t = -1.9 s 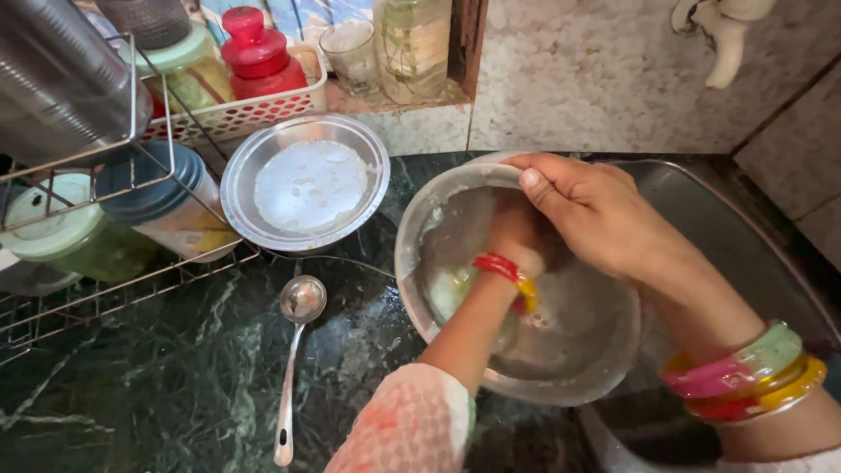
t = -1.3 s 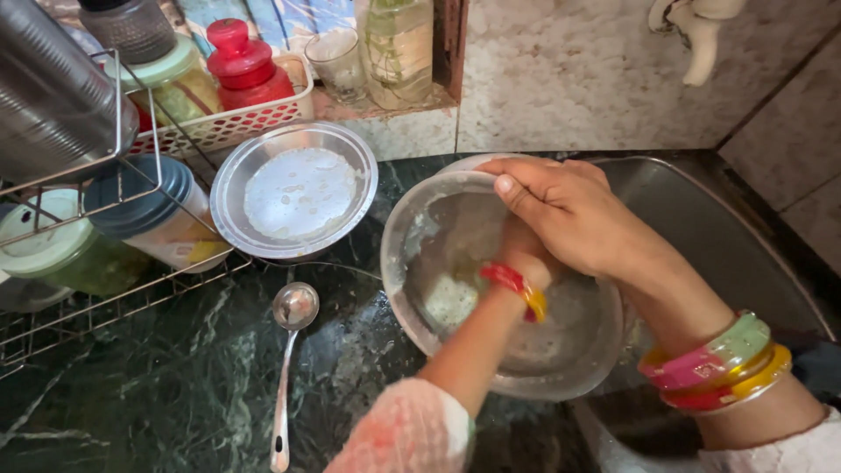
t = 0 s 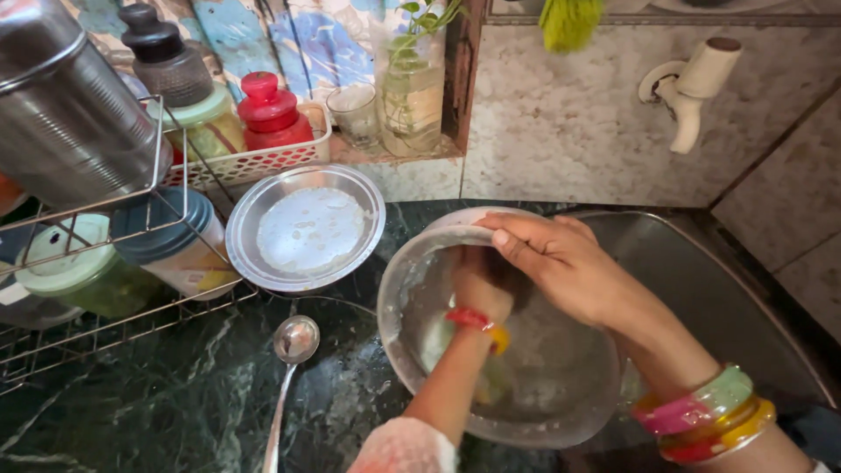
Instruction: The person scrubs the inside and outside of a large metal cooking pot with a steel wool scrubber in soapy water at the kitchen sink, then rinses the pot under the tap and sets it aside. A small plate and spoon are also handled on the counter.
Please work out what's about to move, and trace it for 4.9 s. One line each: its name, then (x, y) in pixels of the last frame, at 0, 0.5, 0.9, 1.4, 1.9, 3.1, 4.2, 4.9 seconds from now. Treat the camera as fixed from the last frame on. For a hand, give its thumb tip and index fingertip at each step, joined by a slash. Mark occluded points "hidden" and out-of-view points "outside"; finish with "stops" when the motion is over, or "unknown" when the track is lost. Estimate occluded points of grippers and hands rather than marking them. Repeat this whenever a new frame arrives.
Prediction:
steel wool scrubber: (489, 260) (491, 264) (493, 268) (467, 269) (444, 270) (453, 255) (516, 330) (548, 342)
left hand: (521, 268)/(504, 240) (530, 263)/(520, 241) (515, 265)/(514, 250) (562, 269)/(552, 248) (459, 311)/(461, 306) (454, 233)/(448, 223) (502, 366)/(527, 325) (537, 348)/(551, 332)
right hand: (500, 238)/(484, 226) (494, 236)/(481, 223) (490, 235)/(477, 223) (487, 234)/(475, 220) (482, 231)/(469, 216) (495, 234)/(477, 221) (479, 233)/(466, 223) (488, 235)/(474, 221)

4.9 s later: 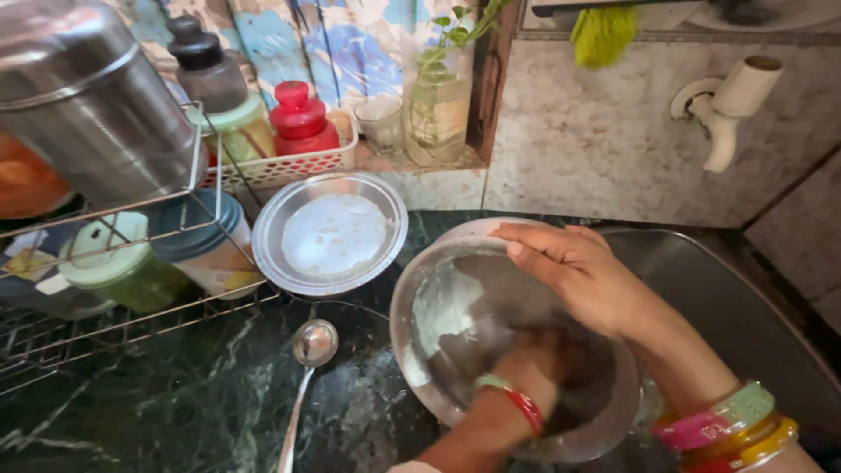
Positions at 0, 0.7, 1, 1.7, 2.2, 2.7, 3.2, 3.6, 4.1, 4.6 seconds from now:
large metal cooking pot: (515, 342) (517, 347) (513, 351) (512, 345) (510, 348) (516, 353) (532, 338) (535, 336) stops
steel wool scrubber: (568, 357) (575, 364) (448, 298) (451, 305) (573, 418) (509, 430) (588, 382) (438, 327) (433, 282) (428, 284)
left hand: (557, 363)/(572, 348) (560, 393)/(564, 365) (481, 314)/(483, 302) (484, 359)/(482, 322) (589, 415)/(613, 397) (522, 444)/(521, 428) (617, 406)/(605, 370) (472, 375)/(474, 376) (455, 319)/(454, 323) (453, 327)/(455, 331)
right hand: (514, 248)/(500, 234) (522, 254)/(507, 234) (521, 255)/(506, 236) (518, 263)/(510, 241) (549, 287)/(512, 236) (559, 294)/(510, 237) (569, 307)/(543, 224) (594, 293)/(559, 221) (608, 292)/(563, 221) (606, 290)/(560, 220)

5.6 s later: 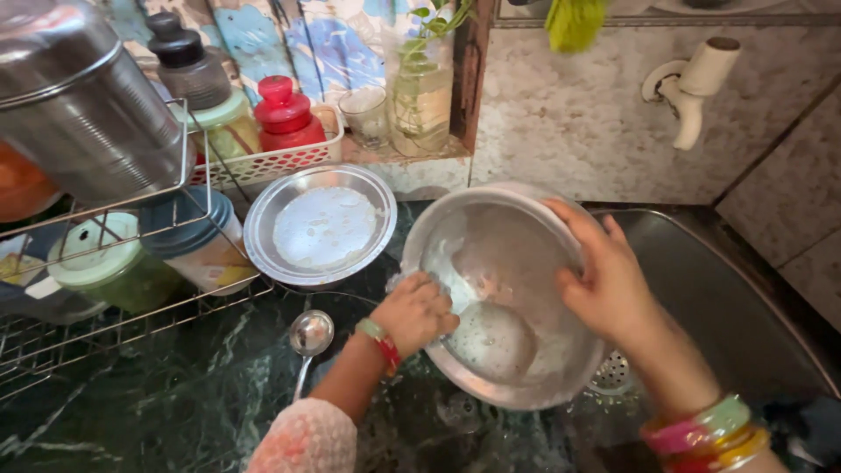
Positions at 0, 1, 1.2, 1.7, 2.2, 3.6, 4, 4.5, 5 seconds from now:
large metal cooking pot: (507, 296) (498, 299) (503, 299) (496, 299) (504, 300) (612, 312) (676, 350) (608, 304) (479, 346)
steel wool scrubber: (410, 284) (403, 232) (405, 229) (544, 387) (410, 232) (422, 349) (439, 373) (437, 366) (424, 276)
left hand: (437, 328)/(446, 328) (416, 280)/(417, 280) (422, 275)/(422, 277) (538, 419)/(534, 373) (416, 284)/(417, 288) (425, 367)/(418, 345) (462, 417)/(441, 378) (444, 384)/(433, 359) (450, 323)/(444, 280)
right hand: (562, 274)/(547, 205) (557, 253)/(505, 187) (565, 257)/(514, 191) (555, 256)/(514, 198) (570, 259)/(533, 195) (693, 329)/(682, 334) (751, 400)/(732, 391) (680, 368)/(654, 350) (553, 336)/(527, 332)

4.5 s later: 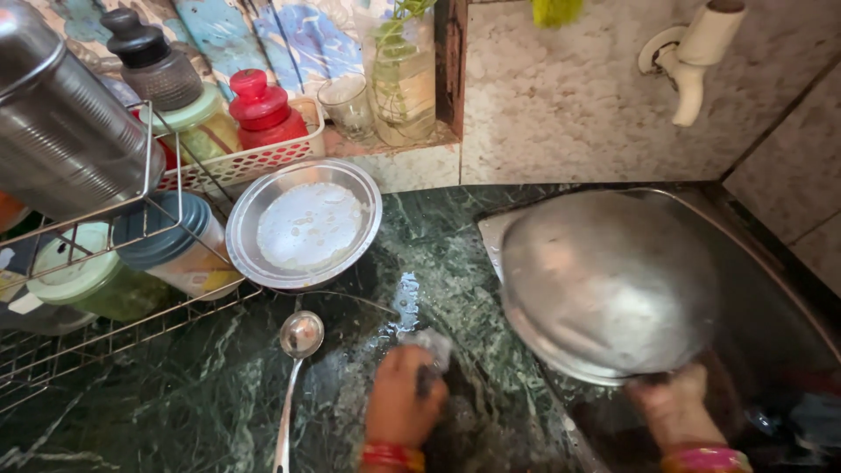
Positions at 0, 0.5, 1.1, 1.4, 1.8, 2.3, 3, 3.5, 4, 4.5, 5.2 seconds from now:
large metal cooking pot: (610, 285) (475, 334) (467, 330) (474, 292) (472, 280) (474, 264) (461, 263) (464, 270) (536, 302) (525, 290) (494, 289)
steel wool scrubber: (428, 359) (402, 270) (445, 215) (396, 202) hidden hidden hidden hidden (442, 218) (410, 256) (376, 245)
left hand: (436, 377)/(423, 352) (432, 319)/(424, 273) (483, 241)/(480, 234) (428, 252)/(427, 212) (445, 197)/(441, 169) (520, 253)/(513, 202) (496, 328)/(502, 284) (410, 283)/(399, 235) (442, 195)/(453, 196) (437, 300)/(435, 261) (384, 229)/(379, 223)
right hand: (685, 350)/(658, 331) (551, 321)/(525, 318) (556, 333)/(533, 325) (528, 230)/(520, 219) (518, 201)/(520, 178) (521, 185)/(517, 165) (507, 183)/(509, 173) (501, 184)/(502, 180) (643, 279)/(630, 270) (613, 286)/(609, 268) (584, 259)/(563, 259)

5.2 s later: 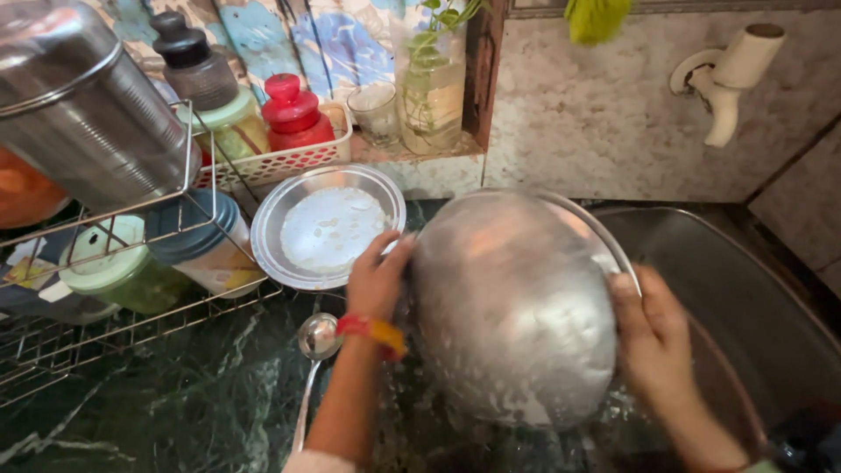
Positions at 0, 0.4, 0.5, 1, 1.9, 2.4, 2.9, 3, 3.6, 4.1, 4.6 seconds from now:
large metal cooking pot: (519, 307) (496, 297) (493, 305) (500, 340) (486, 330) (457, 321) (480, 330) (480, 332) (461, 341) (467, 339) (491, 329)
steel wool scrubber: (401, 256) (329, 272) (362, 265) (559, 381) hidden hidden (429, 266) (434, 318) (427, 316) (553, 392) (443, 349)
left hand: (410, 242)/(403, 235) (328, 263)/(324, 263) (365, 265)/(360, 265) (568, 402)/(566, 378) (509, 290)/(500, 276) (518, 276)/(526, 255) (428, 325)/(423, 312) (455, 366)/(445, 348) (426, 374)/(428, 361) (567, 468)/(546, 409) (444, 398)/(457, 385)
right hand: (613, 283)/(590, 281) (563, 290)/(520, 265) (557, 278)/(511, 247) (558, 297)/(504, 225) (486, 254)/(472, 231) (460, 267)/(444, 243) (514, 293)/(459, 229) (521, 292)/(466, 229) (453, 308)/(402, 251) (485, 303)/(427, 248) (523, 290)/(480, 216)

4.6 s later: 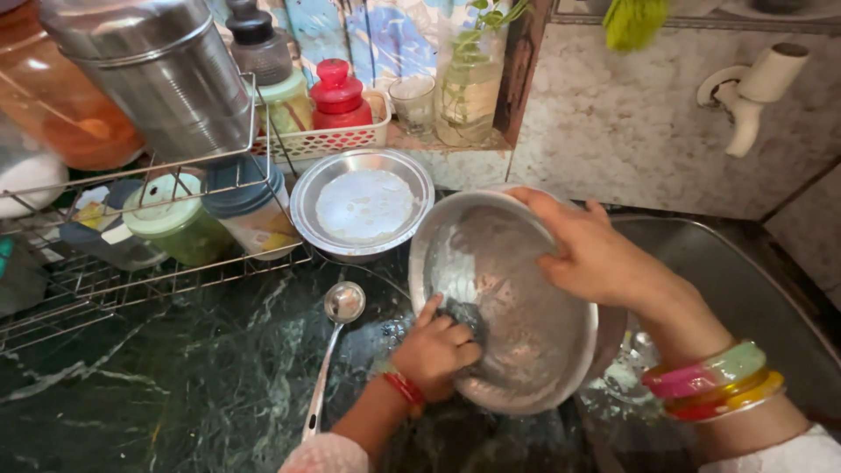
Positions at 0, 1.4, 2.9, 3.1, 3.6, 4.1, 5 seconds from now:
large metal cooking pot: (514, 300) (539, 301) (527, 297) (529, 290) (515, 289) (534, 310) (548, 278)
steel wool scrubber: (461, 325) (520, 350) (581, 377) (460, 290) (510, 309) (522, 279) (508, 199)
left hand: (458, 370)/(471, 359) (513, 380)/(525, 375) (562, 405)/(568, 372) (461, 326)/(473, 310) (528, 301)/(521, 294) (542, 305)/(528, 270) (517, 243)/(519, 185)
right hand: (547, 266)/(514, 195) (565, 280)/(529, 204) (582, 267)/(545, 192) (575, 257)/(539, 189) (574, 259)/(537, 194) (503, 339)/(534, 230) (610, 197)/(594, 213)

